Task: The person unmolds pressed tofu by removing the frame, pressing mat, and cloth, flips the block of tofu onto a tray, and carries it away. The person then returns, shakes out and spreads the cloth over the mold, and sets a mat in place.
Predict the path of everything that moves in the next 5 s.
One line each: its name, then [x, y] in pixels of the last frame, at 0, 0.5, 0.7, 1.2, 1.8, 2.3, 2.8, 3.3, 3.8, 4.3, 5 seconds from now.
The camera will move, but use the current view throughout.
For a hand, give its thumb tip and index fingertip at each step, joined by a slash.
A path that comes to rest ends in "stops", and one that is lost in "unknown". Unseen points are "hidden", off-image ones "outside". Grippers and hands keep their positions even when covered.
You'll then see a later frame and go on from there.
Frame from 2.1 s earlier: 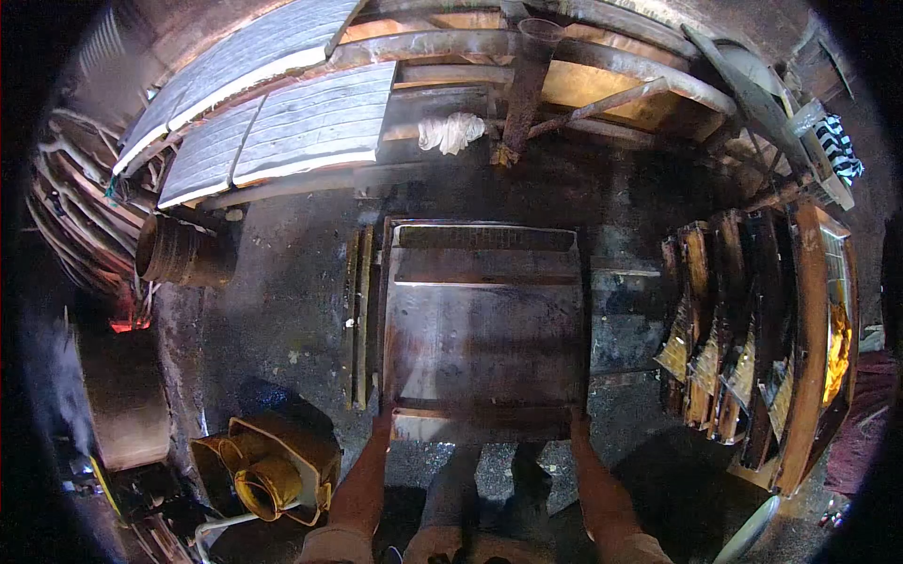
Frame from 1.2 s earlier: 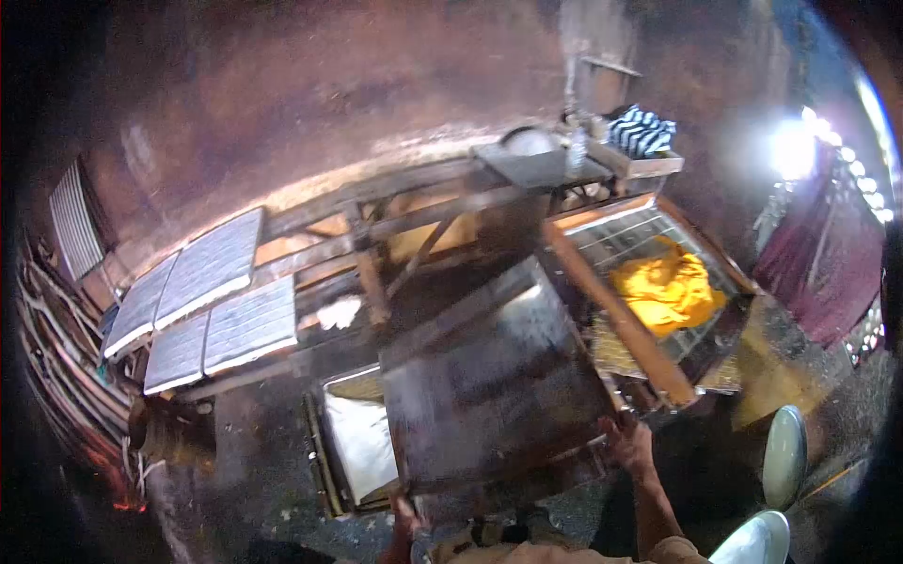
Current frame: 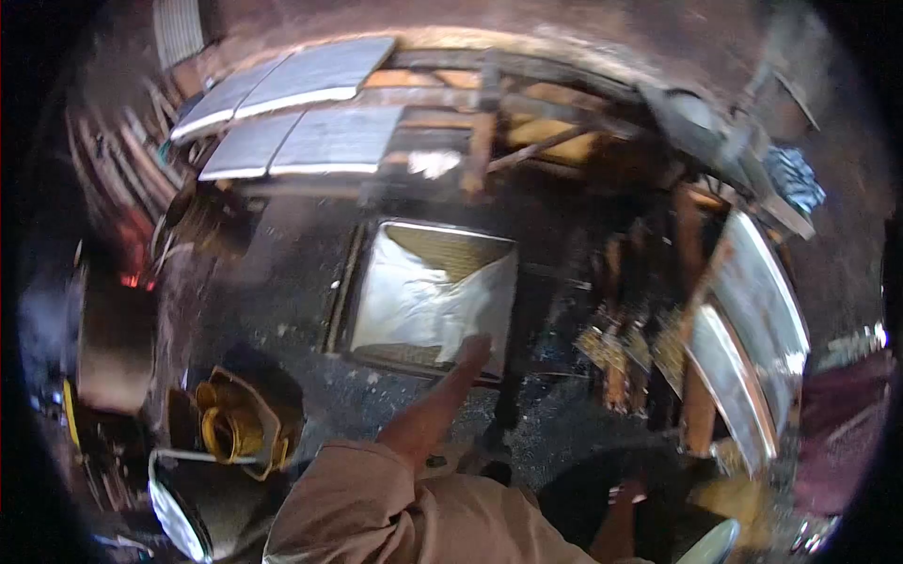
woven bamboo mat: [444, 258] [444, 258] [444, 258] [444, 258] [444, 258] [444, 258] [444, 258] [435, 293] [436, 294] [469, 236] [788, 331]
white pressing cloth: [430, 307] [394, 277] [384, 278] [356, 288] [348, 283] [481, 279] [354, 272] [432, 293] stops
left hand: [498, 349]/[495, 346] [393, 336]/[391, 325] [392, 338]/[390, 326] [356, 332]/[356, 326] [373, 333]/[365, 319] [381, 331]/[368, 316] [345, 286]/[346, 281] [374, 314]/[368, 304] [377, 314]/[353, 309] [419, 189]/[418, 188] [751, 321]/[749, 302]
right hand: [642, 444]/[636, 443] [440, 285]/[446, 283] [422, 274]/[436, 259] [371, 269]/[374, 264] [428, 305]/[423, 285] [508, 301]/[511, 295] [505, 355]/[508, 353] [478, 343]/[495, 346] [463, 370]/[476, 369] [551, 264]/[538, 263] [797, 457]/[802, 455]

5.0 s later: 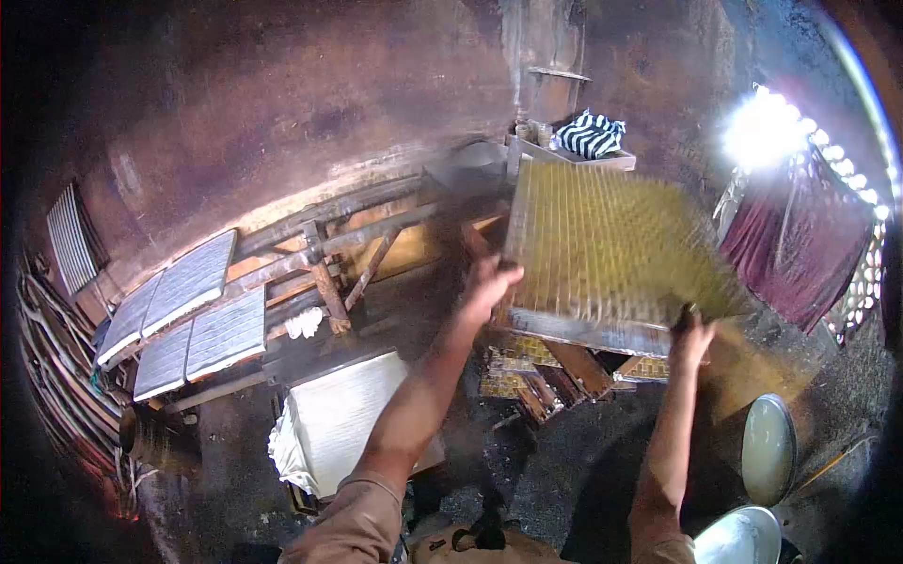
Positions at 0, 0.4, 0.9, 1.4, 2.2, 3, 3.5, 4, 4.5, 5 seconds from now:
woven bamboo mat: [614, 247] [580, 262] stops
white pressing cloth: [346, 420] [346, 420] [346, 420] [338, 417] [340, 395] [349, 410] [356, 424] [356, 424] [366, 445] [386, 482]
left hand: [519, 271]/[514, 262] [388, 350]/[387, 341] [312, 470]/[309, 460] [301, 458]/[301, 456] [274, 410]/[269, 411] [297, 405]/[293, 391] [301, 457]/[300, 451] [303, 433]/[297, 417] [312, 483]/[310, 478] outside
right hand: [691, 309]/[699, 302] [551, 401]/[560, 394] [419, 435]/[419, 430] [428, 432]/[428, 428] [402, 348]/[406, 351] [388, 360]/[382, 348] [410, 422]/[409, 415] [405, 394]/[402, 383] [419, 441]/[425, 437] [505, 503]/[512, 502]

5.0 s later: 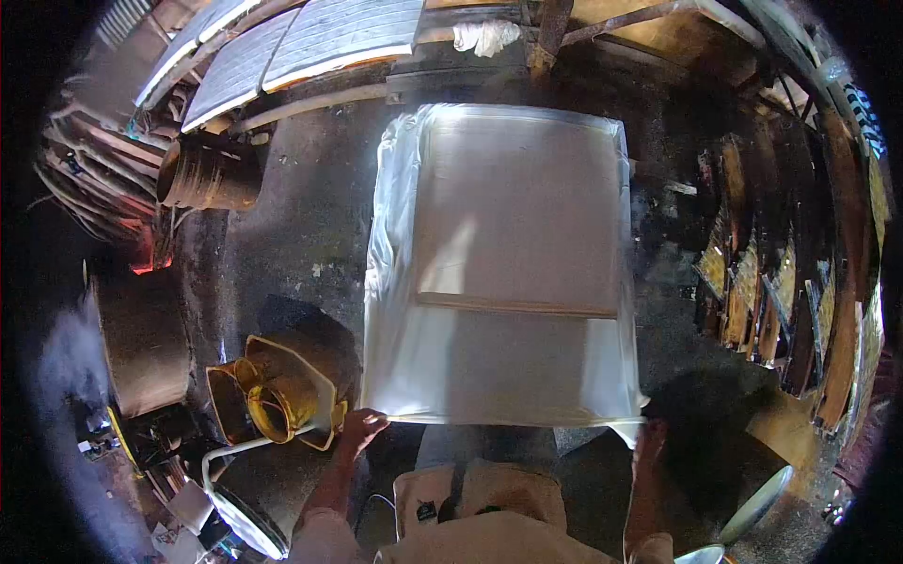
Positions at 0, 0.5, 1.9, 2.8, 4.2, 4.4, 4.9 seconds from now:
white pressing cloth: [505, 289] [504, 228] [504, 228] [460, 202] [410, 141] stops
dark wooden tray board: [410, 123] [410, 123] [410, 123] [410, 123] [390, 210] [478, 225] [513, 216]
left hand: [387, 422]/[382, 414] [411, 213]/[398, 199] [391, 297]/[381, 298] [380, 322]/[379, 316] [334, 302]/[341, 300] [371, 308]/[372, 319] [416, 254]/[409, 267]
right hand: [646, 419]/[651, 421] [636, 239]/[640, 235] [475, 199]/[480, 190] [393, 106]/[390, 101] [428, 171]/[434, 161] [605, 282]/[622, 275] [626, 279]/[626, 284]

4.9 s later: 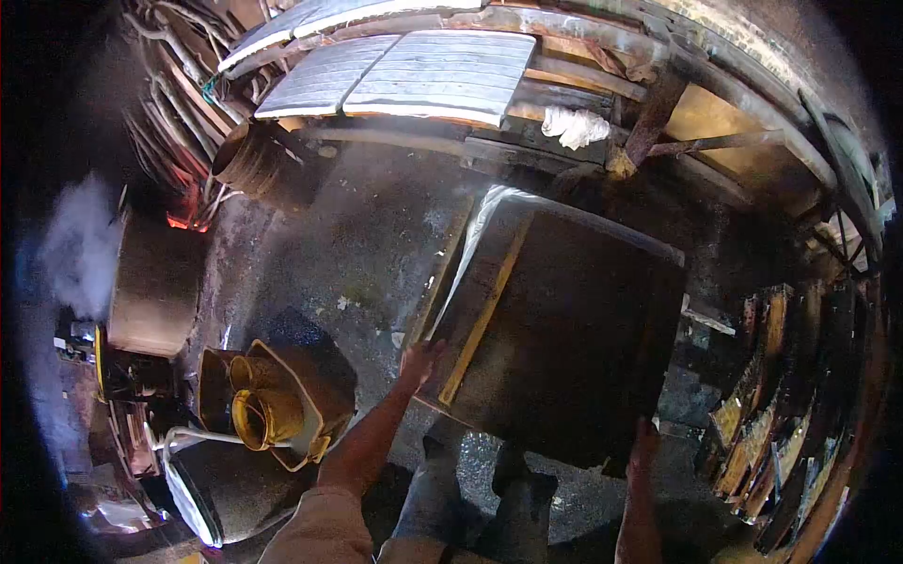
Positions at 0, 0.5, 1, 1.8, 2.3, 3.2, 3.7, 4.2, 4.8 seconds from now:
white pressing cloth: [480, 233] [480, 233] [480, 233] [430, 273] [430, 258] [523, 297] [548, 315] [656, 323] [464, 344]
dark wooden tray board: [553, 331] [564, 315] [557, 303] [519, 306] [519, 306] [616, 318] [623, 334] [600, 366] hidden
square wooden tofu mold: [559, 323] [559, 323] [559, 323] hidden hidden [588, 337] [593, 340] [708, 312] [592, 321]
left hand: [446, 344]/[435, 351] [469, 332]/[448, 310] [500, 317]/[490, 288] [420, 363]/[425, 365] [410, 379]/[408, 381] [618, 382]/[610, 345] [642, 395]/[641, 353] [605, 398]/[588, 354] [475, 417]/[473, 416]
right hand: [642, 420]/[640, 423] [658, 380]/[658, 376] [617, 343]/[636, 329] [466, 212]/[476, 204] [485, 173]/[491, 171] [658, 382]/[650, 382] [667, 395]/[660, 390] [609, 473]/[680, 386] [462, 415]/[472, 383]

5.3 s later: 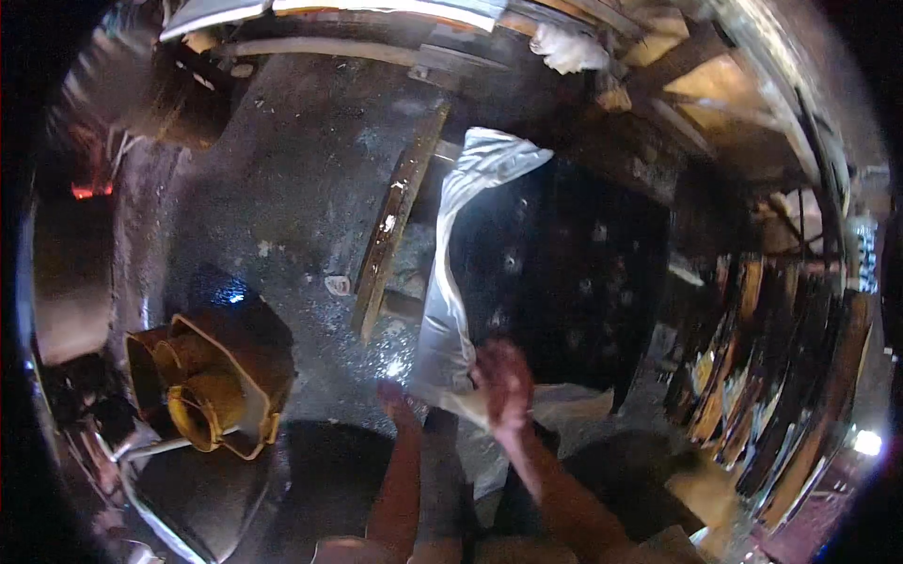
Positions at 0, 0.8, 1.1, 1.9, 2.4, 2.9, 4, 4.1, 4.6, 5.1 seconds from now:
white pressing cloth: [449, 289] [388, 347] [455, 191] [539, 267] stops
square wooden tofu mold: [553, 282] [537, 288] [537, 288] [546, 282] [561, 288] [663, 355] hidden hidden [840, 471] [841, 458]
left hand: [401, 385]/[390, 375] [367, 415]/[371, 404] [458, 335]/[443, 312] [443, 261]/[434, 262] [482, 258]/[442, 264] [498, 351]/[466, 322] unknown
right hand: [500, 377]/[502, 347] [556, 446]/[554, 438] [625, 413]/[626, 410] [659, 345]/[643, 328] [658, 329]/[646, 331] [749, 433]/[744, 413] unknown

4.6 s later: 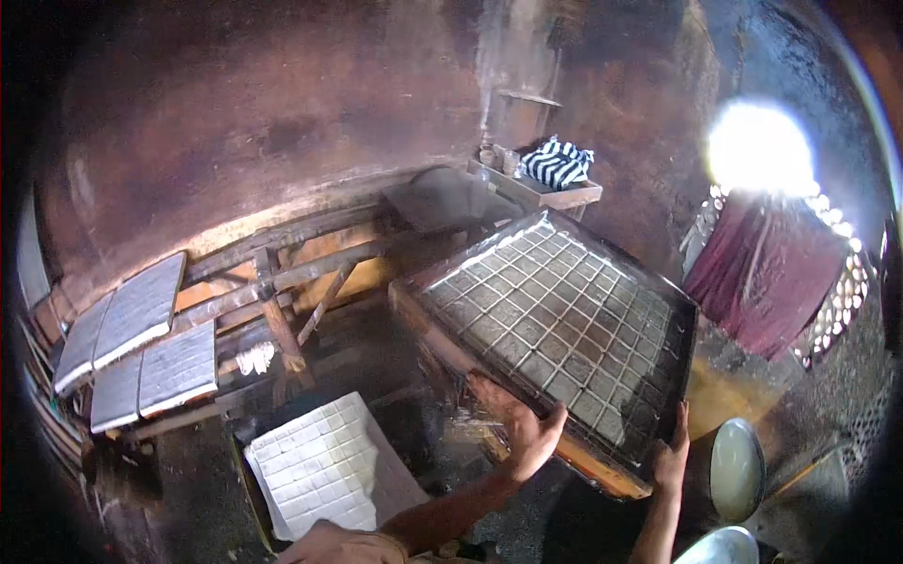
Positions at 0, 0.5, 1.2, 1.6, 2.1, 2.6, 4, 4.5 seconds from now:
white pressing cloth: [332, 468] [332, 468] [332, 468] [332, 468] [316, 499] [301, 477] [446, 403] [426, 408]
square wooden tofu mold: [553, 338] [571, 317] [486, 311] stops
left hand: [563, 405]/[516, 378] [555, 336]/[501, 307] [299, 537]/[296, 534] [291, 545]/[286, 548] [285, 545]/[287, 548] [309, 558]/[305, 558] [485, 462]/[500, 451] [400, 512]/[396, 509]
right hand: [655, 440]/[677, 400] [637, 386]/[653, 364] [260, 399]/[255, 396] [249, 465]/[246, 462] [242, 453]/[241, 452] [252, 401]/[245, 395] [433, 354]/[429, 353] [446, 478]/[450, 472]

